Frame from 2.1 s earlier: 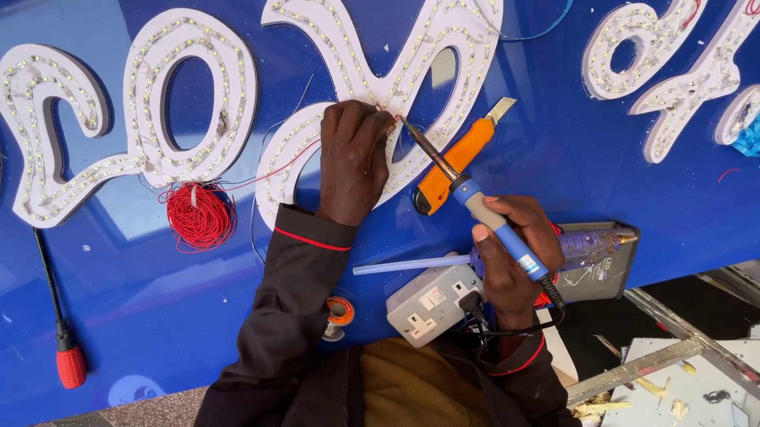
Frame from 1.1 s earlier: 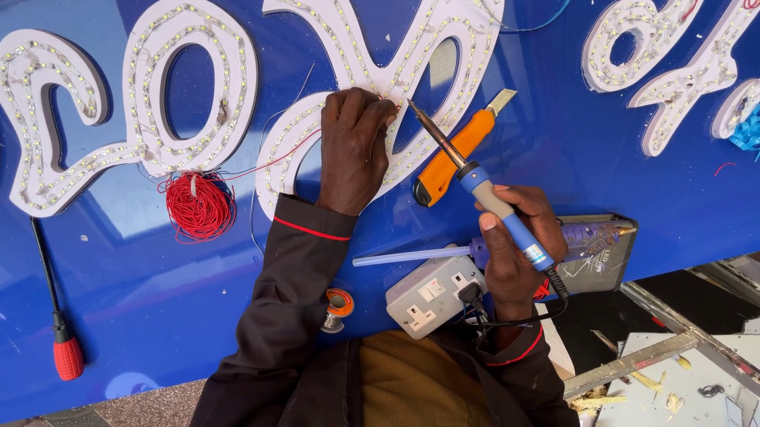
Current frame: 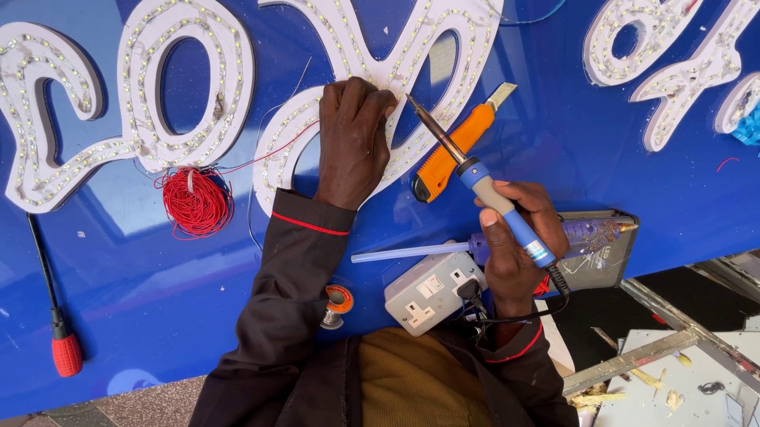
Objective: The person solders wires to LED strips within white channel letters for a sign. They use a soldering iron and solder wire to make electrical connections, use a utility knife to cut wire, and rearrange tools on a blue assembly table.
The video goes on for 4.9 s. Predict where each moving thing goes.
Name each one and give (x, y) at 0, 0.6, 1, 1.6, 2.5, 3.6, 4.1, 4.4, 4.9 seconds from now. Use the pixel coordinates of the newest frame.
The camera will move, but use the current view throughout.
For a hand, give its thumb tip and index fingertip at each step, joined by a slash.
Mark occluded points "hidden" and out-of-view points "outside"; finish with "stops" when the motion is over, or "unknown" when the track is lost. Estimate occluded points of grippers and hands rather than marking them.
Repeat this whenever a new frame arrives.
blue and grey soldering iron: (474, 174) (475, 175) (474, 176) (489, 198) (604, 257) (481, 68) (426, 39) (419, 37) (410, 23)
left hand: (386, 108)/(394, 98) (383, 106)/(399, 109) (381, 102)/(394, 107) (384, 102)/(393, 108) (365, 124)/(370, 100) (365, 85)/(366, 90) (364, 83)/(365, 87) (360, 81)/(364, 86) (362, 75)/(367, 82)
right hand: (488, 212)/(497, 188) (495, 207)/(499, 190) (494, 210)/(498, 192) (507, 240)/(502, 214) (529, 303)/(514, 287) (407, 121)/(398, 127) (375, 103)/(365, 112) (371, 101)/(363, 107) (364, 95)/(360, 98)

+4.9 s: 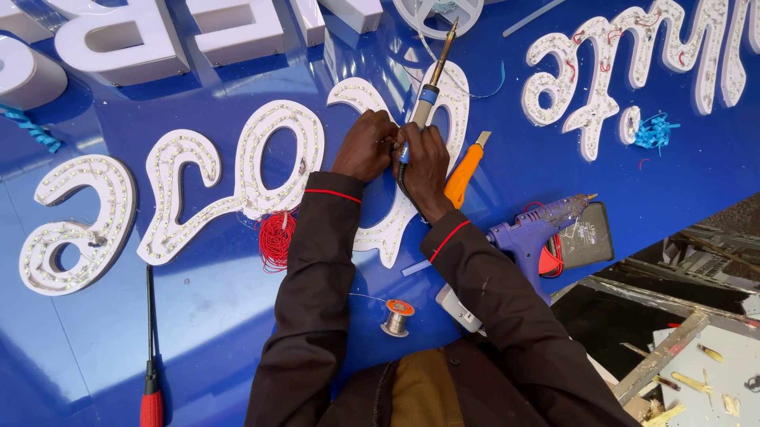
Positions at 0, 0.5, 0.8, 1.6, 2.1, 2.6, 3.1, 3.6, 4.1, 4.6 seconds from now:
blue and grey soldering iron: (427, 96) (424, 97) (436, 103) (456, 147) (426, 199) (424, 198) (423, 197) (424, 197) (424, 197) (440, 193)
right hand: (400, 145)/(402, 144) (401, 147)/(399, 145) (409, 147)/(406, 146) (439, 198)/(442, 162) (426, 230)/(417, 213) (425, 229)/(416, 211) (425, 229)/(416, 211) (425, 230)/(416, 212) (424, 229)/(417, 213) (438, 227)/(432, 208)

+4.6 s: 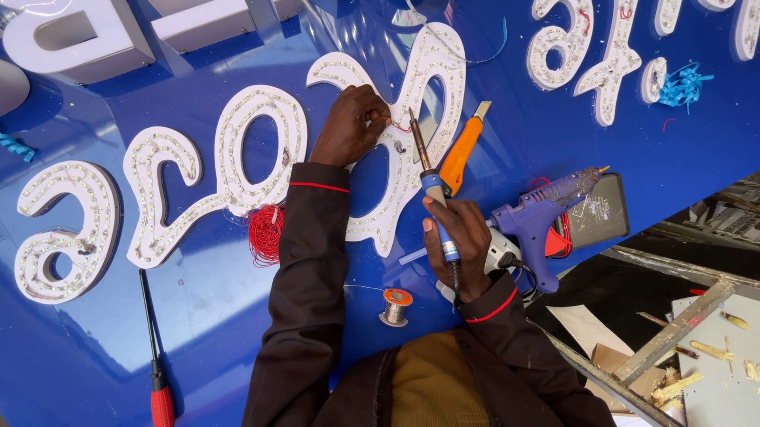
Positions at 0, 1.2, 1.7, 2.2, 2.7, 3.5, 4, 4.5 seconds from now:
blue and grey soldering iron: (431, 181) (520, 162) (505, 160) (537, 156) (570, 167) (694, 215) (654, 155) (625, 170)
orange utility knife: (463, 151) (463, 151) (463, 151) (463, 151) (462, 146) (532, 159) (536, 163) (489, 179)
coil of thin red wire: (266, 234) (267, 235) (268, 244) (269, 240) (278, 245) stops
left hand: (382, 123)/(388, 121) (383, 123)/(387, 120) (383, 124)/(383, 124) (383, 127)/(384, 119) (466, 190)/(447, 164) (507, 169)/(516, 141) (515, 170)/(557, 155) (485, 174)/(505, 156)
right hand: (430, 218)/(423, 198) (488, 202)/(475, 194) (465, 207)/(465, 194) (480, 208)/(486, 193) (510, 212)/(515, 201) (589, 227)/(619, 229) (563, 189)/(581, 194) (515, 192)/(552, 202)

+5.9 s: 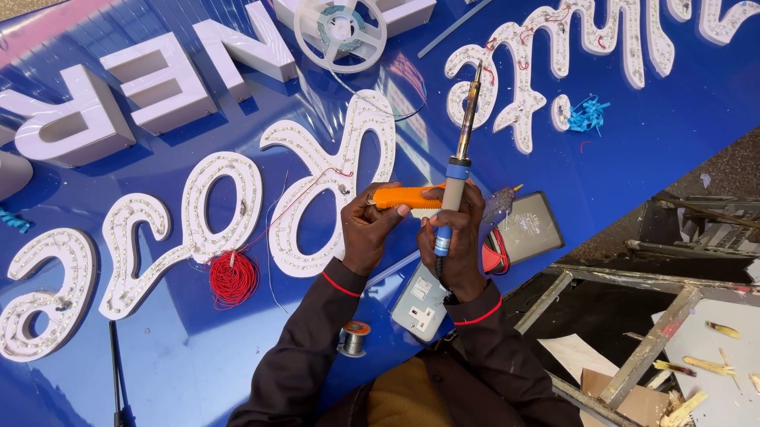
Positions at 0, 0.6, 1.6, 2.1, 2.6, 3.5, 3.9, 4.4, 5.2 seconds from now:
blue and grey soldering iron: (457, 172) (441, 176) (426, 176) (478, 69) (415, 169) (442, 136) (350, 200) (294, 151) (315, 127)
orange utility knife: (407, 197) (403, 199) (403, 200) (398, 188) (373, 207) (370, 232) (322, 259) (365, 230) (366, 220)
left hand: (404, 206)/(395, 182) (408, 206)/(399, 182) (410, 207)/(404, 189) (385, 192)/(378, 178) (376, 195)/(359, 198) (342, 217)/(334, 208) (379, 255)/(376, 244) (318, 189)/(305, 194) (327, 173)/(322, 168)
right hand: (426, 215)/(434, 222) (420, 221)/(420, 224) (411, 221)/(406, 226) (437, 156)/(452, 159) (392, 221)/(400, 223) (396, 208)/(407, 204) (365, 246)/(342, 227) (393, 224)/(376, 194) (374, 216)/(379, 209)

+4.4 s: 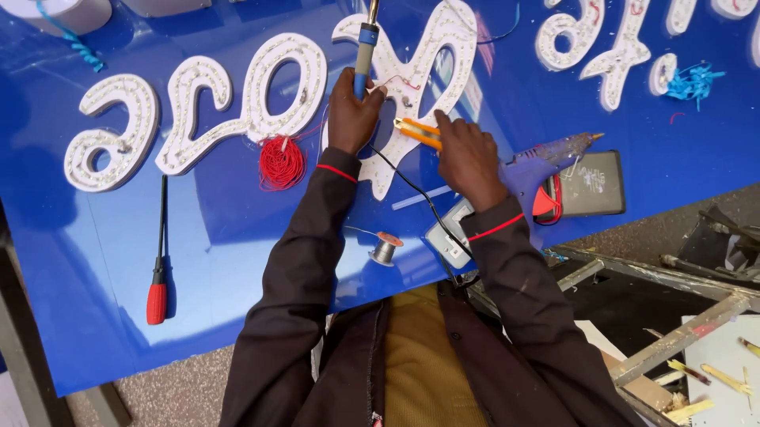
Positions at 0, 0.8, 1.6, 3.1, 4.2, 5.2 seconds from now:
blue and grey soldering iron: (368, 37) (392, 22) (398, 26) (400, 31) (395, 29) (406, 25)
orange utility knife: (424, 134) (433, 118) (424, 113) (420, 109) (453, 97) (453, 109)
left hand: (382, 87)/(368, 90) (391, 78)/(388, 71) (391, 82)/(389, 73) (387, 84)/(390, 75) (389, 82)/(386, 79) (401, 72)/(394, 73)
right hand: (446, 147)/(437, 111) (435, 124)/(440, 122) (421, 127)/(427, 111) (417, 120)/(424, 105) (440, 114)/(460, 91) (439, 124)/(451, 115)

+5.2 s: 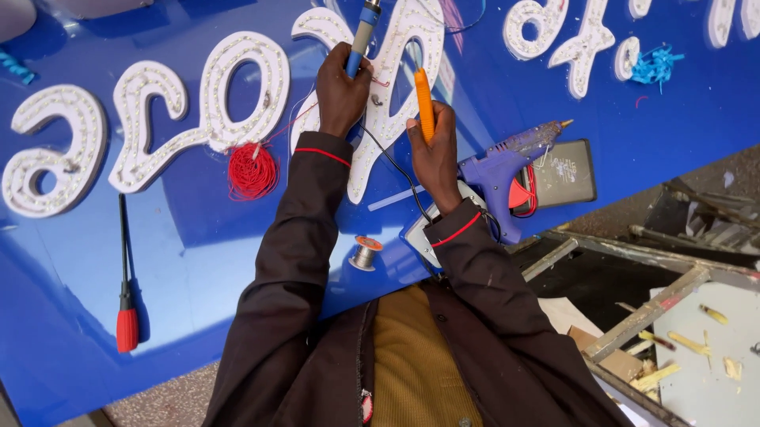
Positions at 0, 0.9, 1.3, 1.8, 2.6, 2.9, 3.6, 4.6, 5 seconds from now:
blue and grey soldering iron: (369, 15) (258, 97) (275, 103) (296, 125) (292, 147) (305, 150) (296, 163) (264, 141) (276, 130)
orange utility knife: (424, 102) (420, 109) (405, 124) (419, 131) stops
coil of thin red wire: (252, 170) (237, 178) (244, 176) (241, 182) (245, 183) (248, 180) (249, 183) (237, 178) (240, 176)
left hand: (368, 65)/(361, 67) (301, 143)/(292, 140) (315, 155)/(308, 146) (329, 174)/(322, 168) (327, 189)/(317, 182) (343, 192)/(330, 185) (334, 202)/(324, 198) (297, 180)/(290, 174) (309, 172)/(300, 168)
right hand: (411, 119)/(423, 108) (435, 137)/(426, 108) (416, 152)/(411, 115) (328, 183)/(322, 176) (332, 198)/(328, 198) (352, 196)/(347, 197) (344, 214)/(342, 213) (301, 181)/(297, 182) (312, 170)/(310, 172)

